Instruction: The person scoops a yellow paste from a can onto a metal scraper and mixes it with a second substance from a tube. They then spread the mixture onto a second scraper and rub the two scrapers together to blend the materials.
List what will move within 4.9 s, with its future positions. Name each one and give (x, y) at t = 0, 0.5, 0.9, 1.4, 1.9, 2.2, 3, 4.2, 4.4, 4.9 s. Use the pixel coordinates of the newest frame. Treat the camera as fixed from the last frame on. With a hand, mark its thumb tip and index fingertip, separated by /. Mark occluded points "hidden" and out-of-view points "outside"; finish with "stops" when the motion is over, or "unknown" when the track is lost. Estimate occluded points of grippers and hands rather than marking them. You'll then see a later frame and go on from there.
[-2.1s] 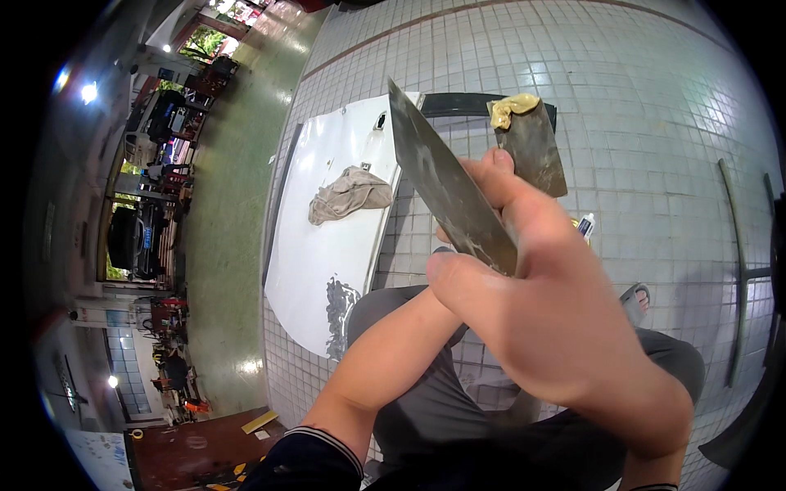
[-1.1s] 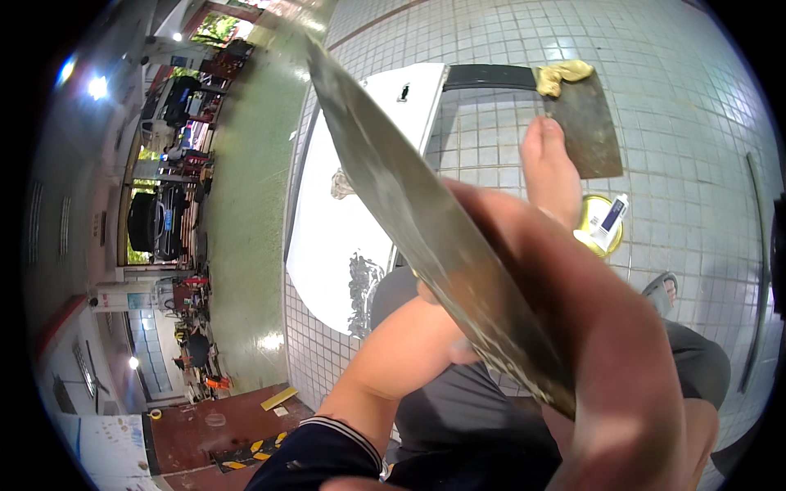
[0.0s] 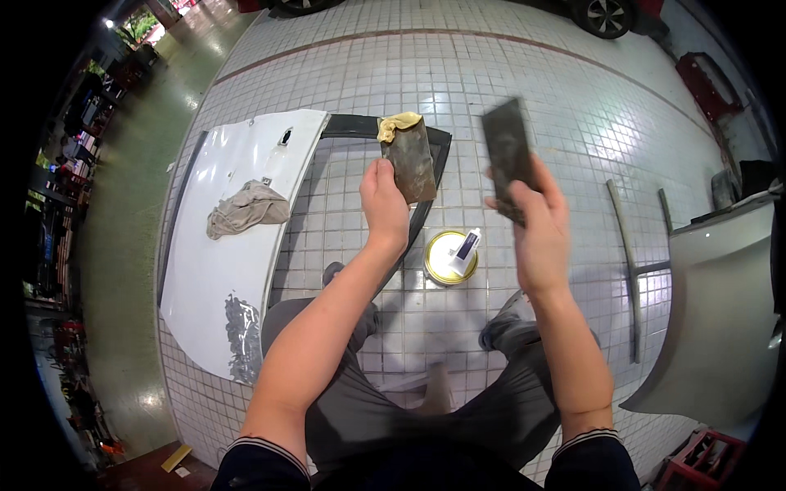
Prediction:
metal scraper: (409, 160) (459, 185) (443, 171) (443, 179) (425, 176) (417, 172) (396, 164) (394, 166) (393, 165) (428, 171)
metal scraper: (510, 157) (508, 156) (477, 186) (481, 163) (454, 164) (442, 158) (426, 151) (426, 158) (427, 161) (454, 165)
left hand: (385, 160)/(400, 168) (428, 167)/(429, 183) (409, 159)/(417, 174) (410, 165)/(417, 181) (396, 165)/(409, 182) (388, 164)/(403, 180) (365, 159)/(384, 172) (361, 158)/(378, 174) (365, 151)/(379, 163) (396, 152)/(407, 168)
right hand: (513, 182)/(505, 152) (518, 188)/(500, 158) (488, 202)/(476, 180) (483, 175)/(467, 161) (448, 183)/(440, 160) (435, 178)/(426, 159) (459, 155)/(451, 137) (486, 179)/(486, 181) (488, 200)/(497, 203) (472, 244)/(493, 234)

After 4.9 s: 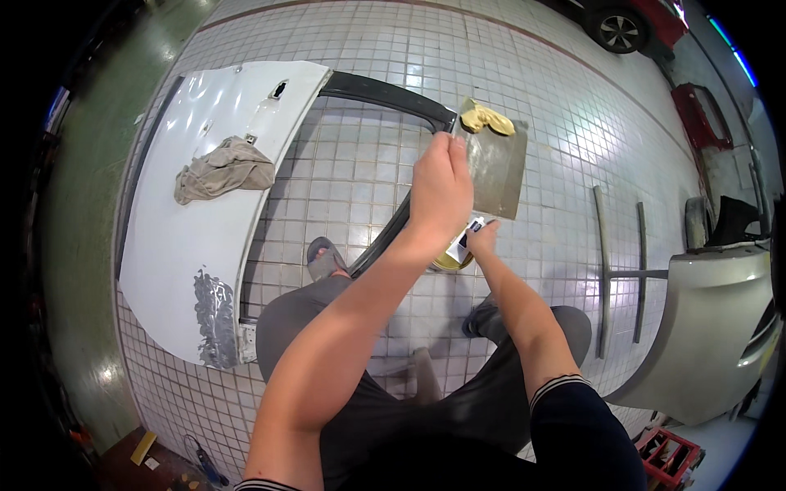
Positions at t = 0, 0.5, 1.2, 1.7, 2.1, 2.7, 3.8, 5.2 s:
metal scraper: (489, 164) (494, 156) (504, 138) (505, 145) (502, 141) (509, 147) (514, 154) (535, 157)
metal scraper: (519, 166) (522, 159) (546, 136) (540, 149) (542, 145) (546, 147) (560, 153) (583, 156)
white and purple tube: (468, 236) (470, 230) (604, 266) (575, 251) (579, 249) (591, 262) (609, 263) (633, 256)
left hand: (459, 136)/(460, 154) (463, 130)/(463, 149) (481, 140)/(480, 140) (479, 158)/(477, 154) (480, 154)/(478, 149) (486, 160)/(482, 155) (505, 172)/(497, 158) (559, 239)/(550, 220)
right hand: (468, 231)/(491, 223) (480, 202)/(482, 205) (543, 175)/(510, 179) (510, 182)/(496, 191) (507, 183)/(505, 168) (516, 182)/(518, 171) (536, 179)/(521, 176) (563, 174)/(547, 172)

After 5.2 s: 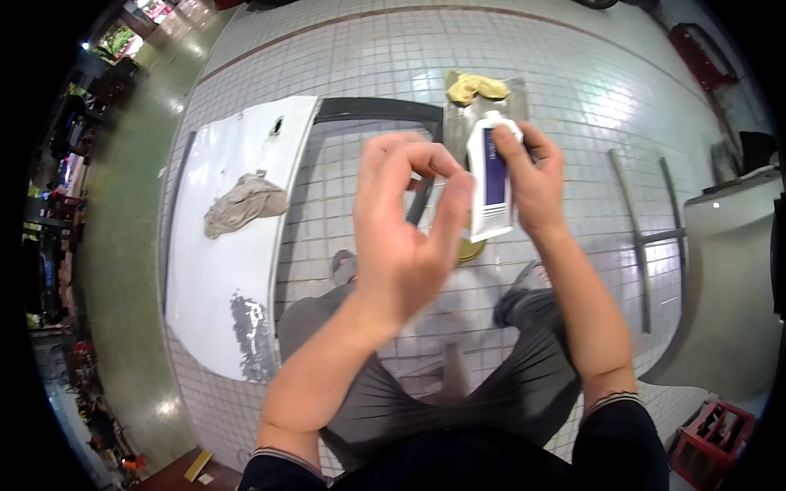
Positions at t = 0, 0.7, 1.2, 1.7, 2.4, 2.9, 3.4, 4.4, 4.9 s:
metal scraper: (467, 123) (452, 121) (446, 123) (440, 134) (438, 138) (444, 145) (379, 125) (490, 121) (444, 112)
metal scraper: (518, 104) (501, 106) (489, 112) (485, 119) (480, 122) (490, 109) (414, 117) hidden hidden
white and purple tube: (493, 176) (479, 193) (471, 192) (467, 198) (468, 200) (485, 192) (484, 165) (466, 224) (465, 231)
left hand: (467, 192)/(452, 176) (469, 171)/(453, 156) (457, 163)/(445, 163) (453, 168)/(442, 178) (454, 168)/(440, 179) (437, 165)/(426, 146) (367, 133)/(379, 130) (476, 138)/(467, 131) (427, 124)/(430, 126)
right hand: (498, 129)/(490, 134) (469, 155)/(474, 146) (462, 156)/(463, 148) (461, 159)/(460, 162) (465, 160)/(462, 164) (500, 144)/(473, 149) (499, 131)/(487, 140) (475, 216)/(474, 203) (491, 127)/(464, 129)

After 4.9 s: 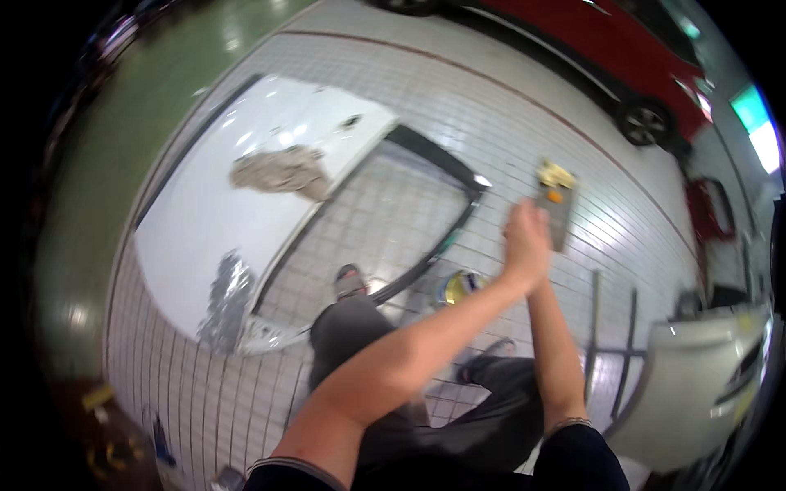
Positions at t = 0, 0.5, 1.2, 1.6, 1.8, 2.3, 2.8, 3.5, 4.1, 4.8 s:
metal scraper: (554, 209) (551, 211) (557, 243) (536, 196) (535, 194) (559, 200) (555, 220) (537, 242) (556, 242) (545, 211)
metal scraper: hidden (578, 229) (593, 237) (573, 242) (540, 250) (548, 250) (560, 251) (577, 253) (607, 242) (561, 232)
left hand: (541, 210)/(536, 211) (539, 209)/(540, 207) (542, 225)/(531, 232) (521, 193)/(520, 196) (519, 198)/(522, 196) (543, 212)/(543, 207) (548, 228)/(556, 219) (525, 241)/(528, 236) (541, 228)/(535, 233) (534, 215)/(531, 215)
right hand: (551, 226)/(530, 218) (567, 249)/(563, 227) (586, 265)/(585, 233) (583, 263)/(560, 234) (554, 264)/(526, 242) (559, 267)/(535, 240) (568, 268)/(548, 235) (588, 272)/(566, 237) (609, 265)/(606, 232) (564, 266)/(569, 228)

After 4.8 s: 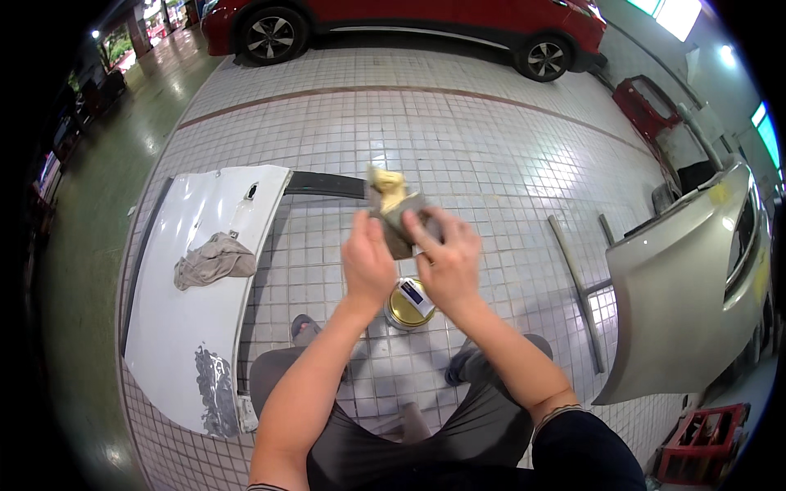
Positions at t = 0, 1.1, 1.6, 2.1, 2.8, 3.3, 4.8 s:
metal scraper: (383, 209) (388, 209) (399, 220) (412, 224) (405, 223) (399, 215) (377, 213)
metal scraper: (409, 220) (415, 252) (464, 211) (471, 199) (462, 214) (430, 254) (411, 216)
left hand: (369, 221)/(374, 219) (377, 234)/(382, 227) (378, 224)/(381, 225) (389, 229)/(394, 230) (377, 225)/(383, 221) (396, 243)/(396, 233) (363, 214)/(370, 214)
right hand: (434, 249)/(412, 212) (436, 256)/(397, 250) (476, 235)/(452, 206) (472, 227)/(463, 195) (472, 230)/(452, 201) (449, 258)/(412, 248) (439, 251)/(417, 219)

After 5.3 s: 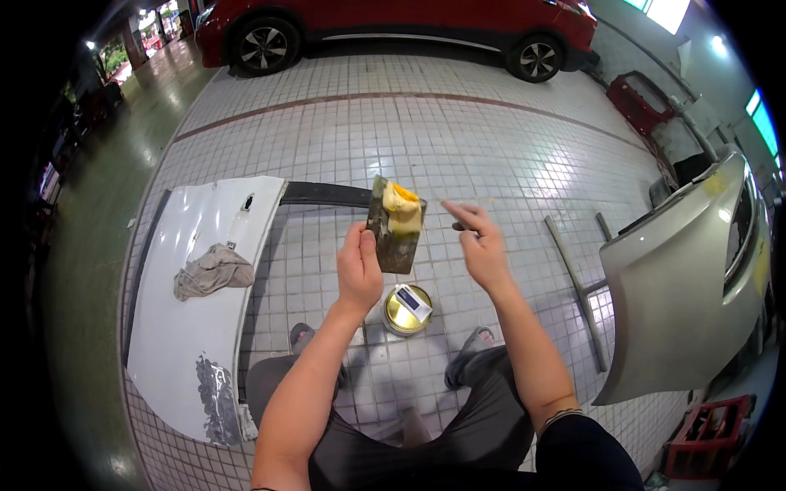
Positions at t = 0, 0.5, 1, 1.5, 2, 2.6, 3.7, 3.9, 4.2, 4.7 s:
metal scraper: (397, 227) (400, 240) (400, 234) (405, 235) (413, 239) (371, 214) (417, 244) (413, 235) (375, 228) (396, 229)
metal scraper: (457, 222) (431, 252) (467, 211) (465, 211) (462, 219) (416, 261) (447, 226) (450, 218) (397, 238) (443, 220)
left hand: (368, 232)/(375, 230) (394, 250)/(397, 240) (377, 233)/(380, 232) (383, 239)/(388, 237) (380, 234)/(387, 232) (358, 228)/(367, 223) (389, 244)/(393, 241) (382, 239)/(388, 238) (361, 232)/(366, 228) (365, 230)/(376, 229)
right hand: (463, 235)/(444, 209) (447, 256)/(411, 246) (474, 237)/(461, 204) (464, 235)/(454, 203) (466, 242)/(453, 209) (437, 267)/(404, 260) (451, 239)/(436, 220) (455, 240)/(442, 218) (420, 261)/(400, 231) (456, 237)/(442, 211)

